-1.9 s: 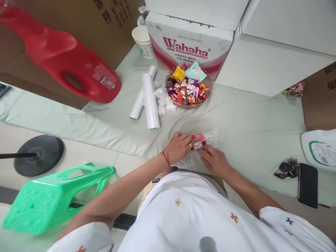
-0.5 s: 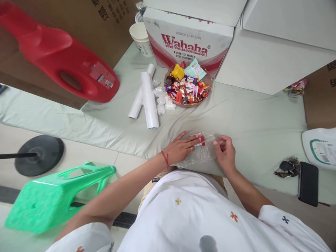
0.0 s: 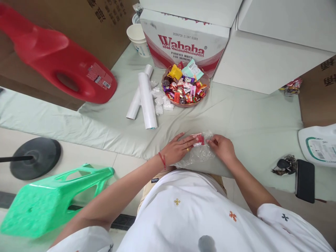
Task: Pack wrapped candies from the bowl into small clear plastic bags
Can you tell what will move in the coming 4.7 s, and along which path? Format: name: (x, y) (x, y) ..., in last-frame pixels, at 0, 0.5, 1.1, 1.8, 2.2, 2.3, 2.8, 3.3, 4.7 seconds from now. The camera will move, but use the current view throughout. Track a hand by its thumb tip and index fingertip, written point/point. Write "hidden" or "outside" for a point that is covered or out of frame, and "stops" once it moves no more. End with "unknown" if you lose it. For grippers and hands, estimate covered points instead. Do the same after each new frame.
red wrapped candies: (198, 140) (197, 139) (196, 142) (193, 141) (196, 140) (197, 140) (196, 140) (189, 138) (205, 130)
clear plastic wrap: (200, 148) (199, 148) (193, 146) (186, 142) (196, 140) (202, 139) (199, 140) (184, 141) (205, 129)
left hand: (189, 149)/(196, 148) (188, 150)/(194, 150) (184, 153)/(195, 148) (176, 141)/(172, 148) (184, 149)/(196, 143) (184, 149)/(196, 143) (184, 149)/(196, 143) (179, 143)/(176, 134) (200, 137)/(200, 137)
right hand: (208, 140)/(212, 144) (205, 160)/(202, 159) (197, 135)/(196, 137) (197, 136)/(196, 137) (204, 133)/(202, 132) (211, 130)/(209, 128) (206, 137)/(209, 138) (194, 149)/(188, 140) (210, 143)/(209, 129)

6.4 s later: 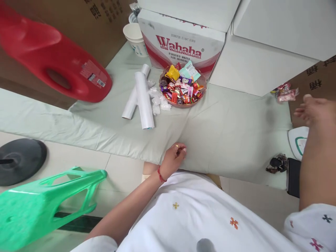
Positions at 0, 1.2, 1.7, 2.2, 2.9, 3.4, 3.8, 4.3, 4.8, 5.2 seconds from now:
clear plastic wrap: (165, 106) (186, 138) (188, 140) (191, 138) (189, 139) (192, 139) (195, 139) (197, 139) (194, 142) (193, 139)
left hand: (186, 149)/(187, 149) (183, 141)/(181, 137) (187, 138)/(185, 142) (187, 138)/(185, 142) (187, 139)/(185, 144) (194, 144)/(190, 141) (192, 144)/(189, 146) (195, 141)/(190, 144) (193, 143)/(189, 145) (185, 139)/(182, 143)

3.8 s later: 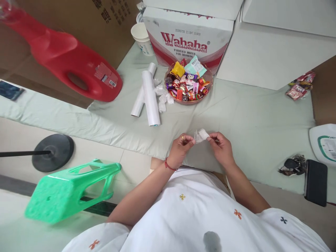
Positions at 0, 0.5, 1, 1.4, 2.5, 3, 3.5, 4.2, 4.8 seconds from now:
clear plastic wrap: (201, 136) (203, 136) (200, 140) (198, 137) (197, 134) (204, 136) (207, 143) (208, 142) (210, 148)
left hand: (196, 141)/(193, 143) (199, 138)/(195, 141) (197, 140)/(194, 142) (189, 136)/(186, 139) (181, 135)/(178, 138) (190, 143)/(189, 145) (202, 151)/(202, 143) (198, 141)/(195, 144) (207, 147)/(199, 144)
right hand: (207, 138)/(206, 139) (208, 139)/(208, 140) (209, 142)/(206, 140) (221, 136)/(220, 136) (216, 136)/(213, 133) (218, 136)/(213, 143) (204, 146)/(204, 147) (205, 149)/(207, 141) (207, 141)/(206, 143)

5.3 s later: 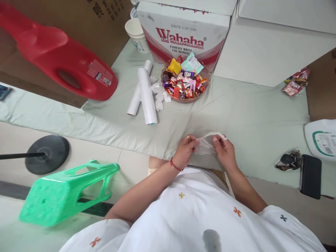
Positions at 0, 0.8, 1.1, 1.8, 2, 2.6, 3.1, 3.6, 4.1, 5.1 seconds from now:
clear plastic wrap: (207, 143) (209, 138) (203, 144) (205, 145) (201, 147) (203, 148) (199, 146) (198, 147) (194, 149) (197, 142)
left hand: (201, 140)/(196, 142) (207, 143)/(200, 136) (199, 134)/(198, 139) (204, 139)/(198, 138) (197, 129)/(194, 135) (195, 132)/(194, 140) (192, 132)/(186, 130) (191, 142)/(194, 140) (197, 133)/(192, 136) (191, 135)/(188, 136)
right hand: (213, 139)/(211, 139) (210, 139)/(210, 142) (212, 140)/(212, 144) (207, 137)/(208, 142) (206, 140)/(207, 145) (209, 133)/(210, 137) (210, 135)/(211, 137) (202, 140)/(203, 140) (200, 146)/(195, 146) (212, 128)/(211, 132)

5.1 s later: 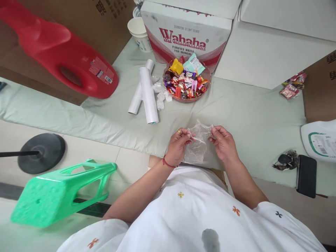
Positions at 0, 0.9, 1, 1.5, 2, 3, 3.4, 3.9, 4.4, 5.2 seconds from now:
clear plastic wrap: (198, 141) (195, 139) (196, 139) (200, 134) (202, 140) (204, 135) (204, 133) (203, 135) (206, 136) (198, 132)
left hand: (193, 134)/(189, 136) (199, 135)/(196, 140) (197, 134)/(193, 137) (184, 126)/(182, 131) (183, 131)/(179, 139) (182, 127)/(177, 136) (190, 136)/(185, 145) (184, 147)/(177, 154) (194, 132)/(191, 122) (190, 135)/(184, 119)
right hand: (213, 128)/(212, 132) (205, 130)/(205, 136) (211, 129)/(210, 133) (220, 122)/(219, 128) (222, 124)/(221, 127) (229, 149)/(230, 143) (225, 147)/(226, 144) (225, 150)/(224, 148) (227, 150)/(227, 148) (218, 95)/(218, 94)

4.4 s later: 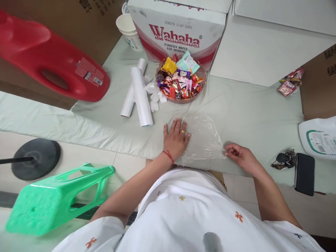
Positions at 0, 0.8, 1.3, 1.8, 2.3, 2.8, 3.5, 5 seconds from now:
clear plastic wrap: (203, 139) (194, 134) stops
yellow wrapped candy: (169, 67) (169, 67) (176, 76) (191, 131) (191, 132) stops
red and white wrapped candy: hidden hidden hidden hidden hidden hidden (178, 83) (195, 78)
left hand: (191, 134)/(187, 123) (187, 137)/(180, 120) (186, 136)/(180, 120) (189, 139)/(179, 120) (189, 139)/(179, 120) (191, 145)/(180, 121) stops
right hand: (225, 151)/(225, 149) (214, 94)/(215, 94) (175, 83)/(170, 71) (195, 133)/(182, 131) (194, 131)/(191, 122) (197, 137)/(186, 129) (178, 85)/(171, 75) (191, 90)/(192, 84)

